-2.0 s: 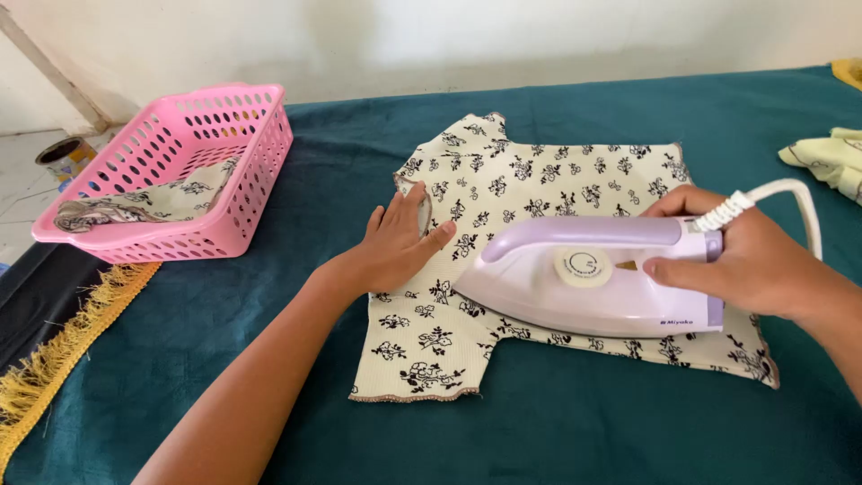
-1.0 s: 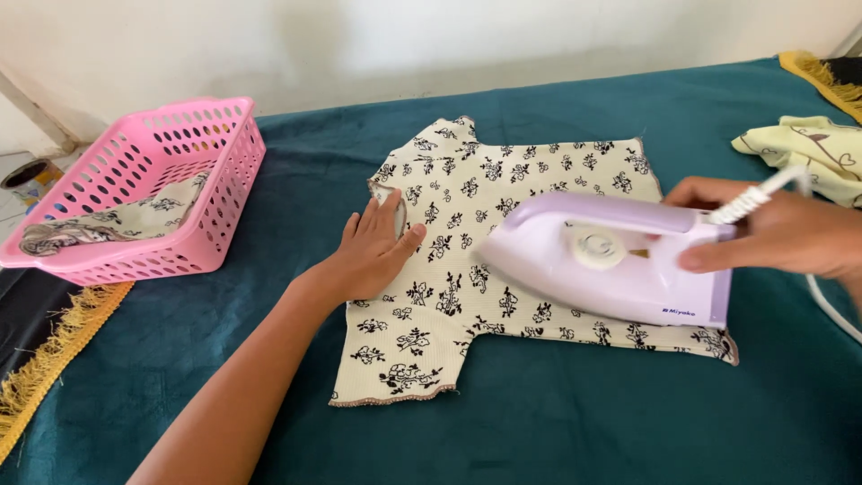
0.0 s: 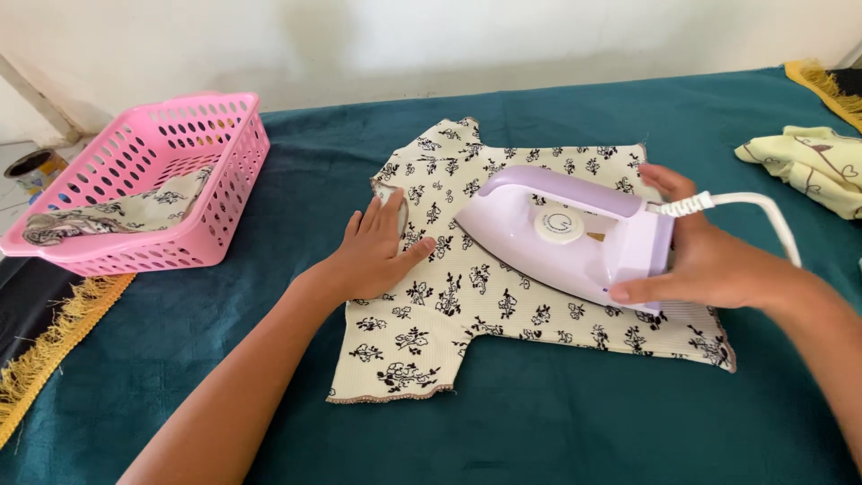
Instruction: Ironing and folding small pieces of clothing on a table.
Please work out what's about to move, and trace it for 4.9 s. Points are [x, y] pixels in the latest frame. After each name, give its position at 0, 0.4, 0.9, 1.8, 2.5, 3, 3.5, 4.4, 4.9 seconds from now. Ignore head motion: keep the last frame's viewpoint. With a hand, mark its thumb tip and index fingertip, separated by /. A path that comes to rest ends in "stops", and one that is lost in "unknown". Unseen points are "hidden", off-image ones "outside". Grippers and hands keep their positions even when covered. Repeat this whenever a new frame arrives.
lilac and white clothes iron: [568, 237] [546, 219] [583, 188] [561, 208] [614, 190] [671, 157] [601, 194] [545, 238] [574, 223]
right hand: [621, 293]/[651, 167] [569, 284]/[626, 175] [587, 250]/[663, 188] [579, 267]/[652, 178] [632, 250]/[705, 163] [672, 217]/[772, 163] [617, 251]/[697, 171] [585, 293]/[621, 196] [612, 276]/[663, 183]

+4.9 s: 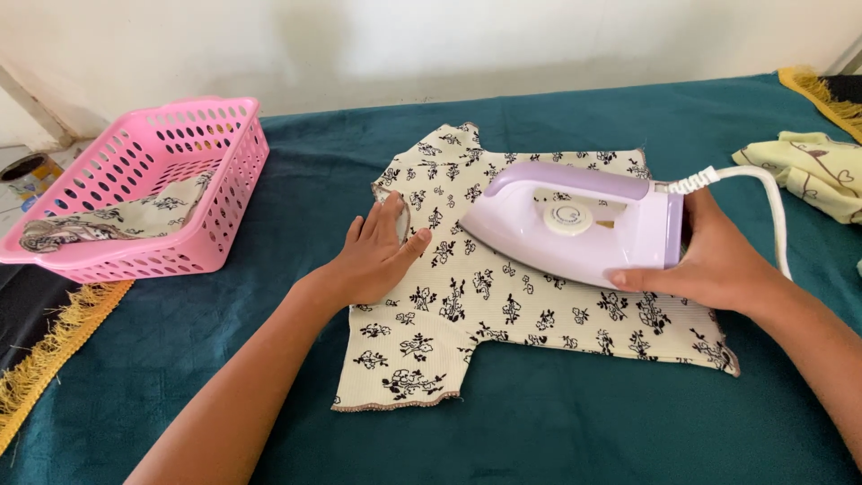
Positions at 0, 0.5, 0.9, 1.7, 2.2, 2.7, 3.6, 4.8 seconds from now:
lilac and white clothes iron: [575, 228] [604, 224] [581, 232] [590, 225] [585, 230] [584, 226] [553, 245] [556, 227]
left hand: [426, 232]/[396, 198] [420, 226]/[393, 195] [425, 231]/[394, 195] [430, 253]/[424, 216] [431, 255]/[423, 216] [431, 253]/[425, 216] [433, 254]/[425, 216] [429, 260]/[422, 217]
right hand: [613, 280]/[663, 188] [644, 274]/[686, 180] [623, 282]/[669, 190] [632, 278]/[675, 183] [628, 282]/[669, 185] [627, 281]/[663, 183] [591, 301]/[626, 200] [628, 260]/[648, 202]

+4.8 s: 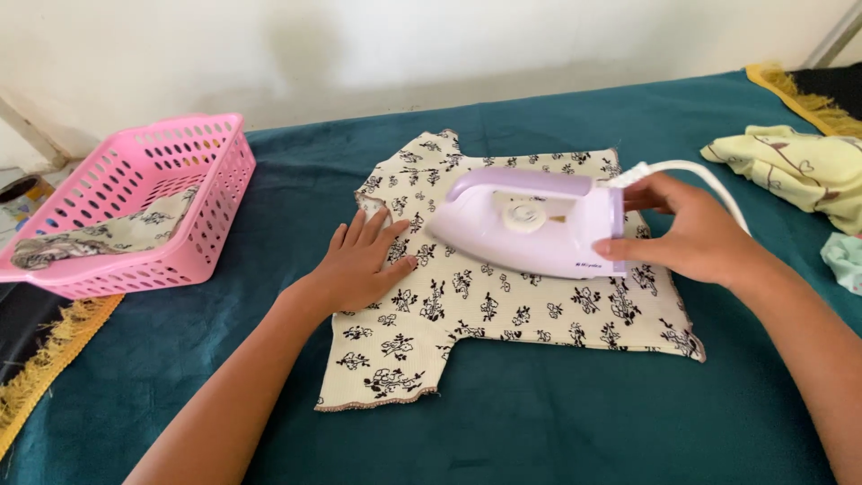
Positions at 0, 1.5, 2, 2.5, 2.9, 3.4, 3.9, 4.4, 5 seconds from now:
lilac and white clothes iron: [532, 225] [571, 199] [559, 234] [530, 255] [580, 214] [592, 195] [573, 249] [606, 196] [598, 210]
left hand: [412, 262]/[405, 221] [371, 229]/[370, 215] [346, 230]/[351, 203] [347, 231]/[352, 204] [348, 230]/[352, 204] [349, 232]/[353, 205] stops
right hand: [599, 254]/[618, 198] [593, 244]/[648, 172] [599, 275]/[624, 195] [578, 293]/[591, 206] [617, 255]/[655, 184] [610, 224]/[673, 169] [617, 257]/[632, 199] [632, 224]/[683, 178] [640, 229]/[676, 181]

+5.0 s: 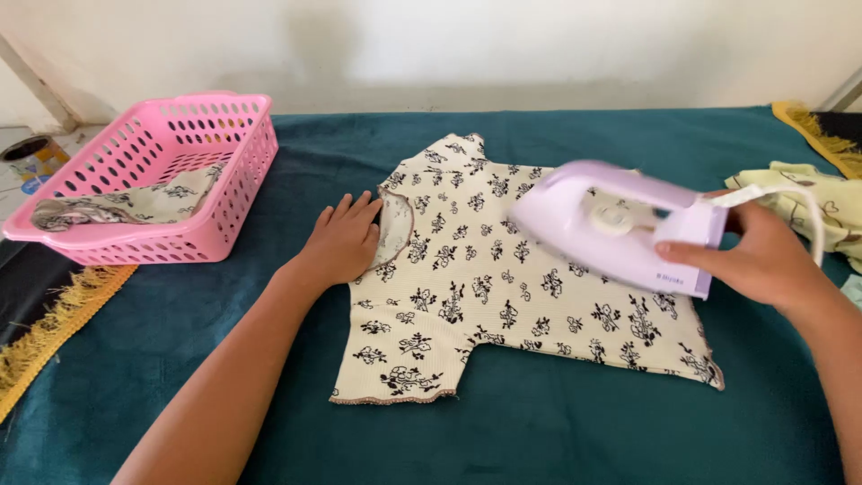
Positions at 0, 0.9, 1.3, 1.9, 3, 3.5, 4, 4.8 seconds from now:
lilac and white clothes iron: [621, 229] [622, 205] [554, 241] [621, 207] [604, 235] [633, 242] [736, 196] [746, 192]
left hand: [375, 228]/[378, 200] [375, 227]/[378, 200] [376, 229]/[378, 200] [376, 227]/[379, 199] [383, 226]/[379, 200] [393, 234]/[380, 199] [449, 266]/[456, 221] [465, 351]/[450, 319]
right hand: [663, 252]/[702, 208] [644, 232]/[700, 195] [596, 270]/[627, 211] [639, 234]/[701, 201] [650, 259]/[676, 207] [688, 257]/[712, 202] [755, 211]/[821, 215] [750, 234]/[792, 259]

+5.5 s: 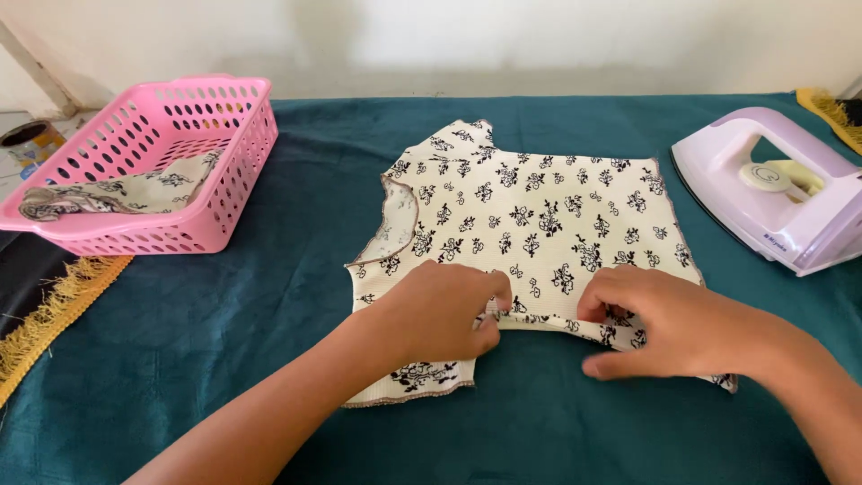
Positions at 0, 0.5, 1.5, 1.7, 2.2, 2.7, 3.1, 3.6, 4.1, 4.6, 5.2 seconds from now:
cream shirt with black floral print: [525, 249] [522, 236] [530, 216] [529, 216] [526, 218] [524, 224] [522, 225] [534, 293] [534, 290] [538, 291] [540, 306]
left hand: [484, 329]/[497, 312] [434, 326]/[451, 289] [389, 231]/[380, 217] [385, 205]/[381, 201] [394, 275]/[404, 252] [381, 281]/[393, 268] [390, 292]/[399, 273] [387, 362]/[394, 340] [409, 215]/[358, 155] [414, 234]/[407, 180] [417, 222]/[412, 215]
right hand: [594, 370]/[591, 327] [646, 274]/[643, 258] [701, 231]/[712, 234] [686, 240]/[704, 233] [626, 309]/[624, 281] [641, 308]/[636, 291] [644, 301]/[639, 293] [717, 383]/[690, 362] [653, 236]/[660, 201] [651, 247]/[655, 238] [679, 269]/[678, 261]

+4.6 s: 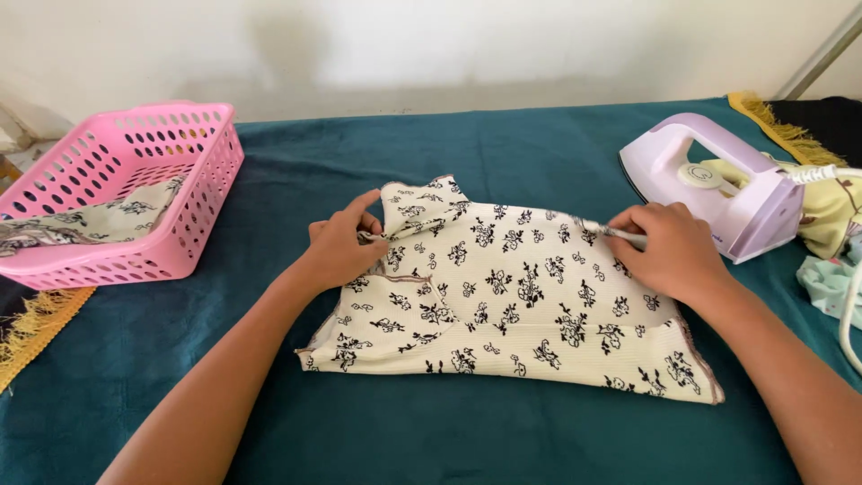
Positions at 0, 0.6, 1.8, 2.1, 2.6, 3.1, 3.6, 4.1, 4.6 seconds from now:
cream shirt with black floral print: [508, 294] [510, 307] [515, 313] [513, 315] [511, 314] [521, 311] [518, 313] [508, 309] [497, 296]
left hand: [385, 246]/[376, 195] [387, 234]/[381, 228] [360, 274]/[374, 269] [349, 288]/[367, 290] [341, 261]/[355, 276] [420, 267]/[433, 264] [520, 264]/[517, 277] [491, 259]/[505, 286] [477, 244]/[505, 270]
right hand: [608, 244]/[611, 236] [634, 264]/[633, 255] [633, 292]/[638, 280] [641, 308]/[640, 297] [638, 261]/[659, 260] [618, 220]/[608, 207] [566, 241]/[541, 236] [587, 414]/[562, 343] [555, 345]/[582, 328]

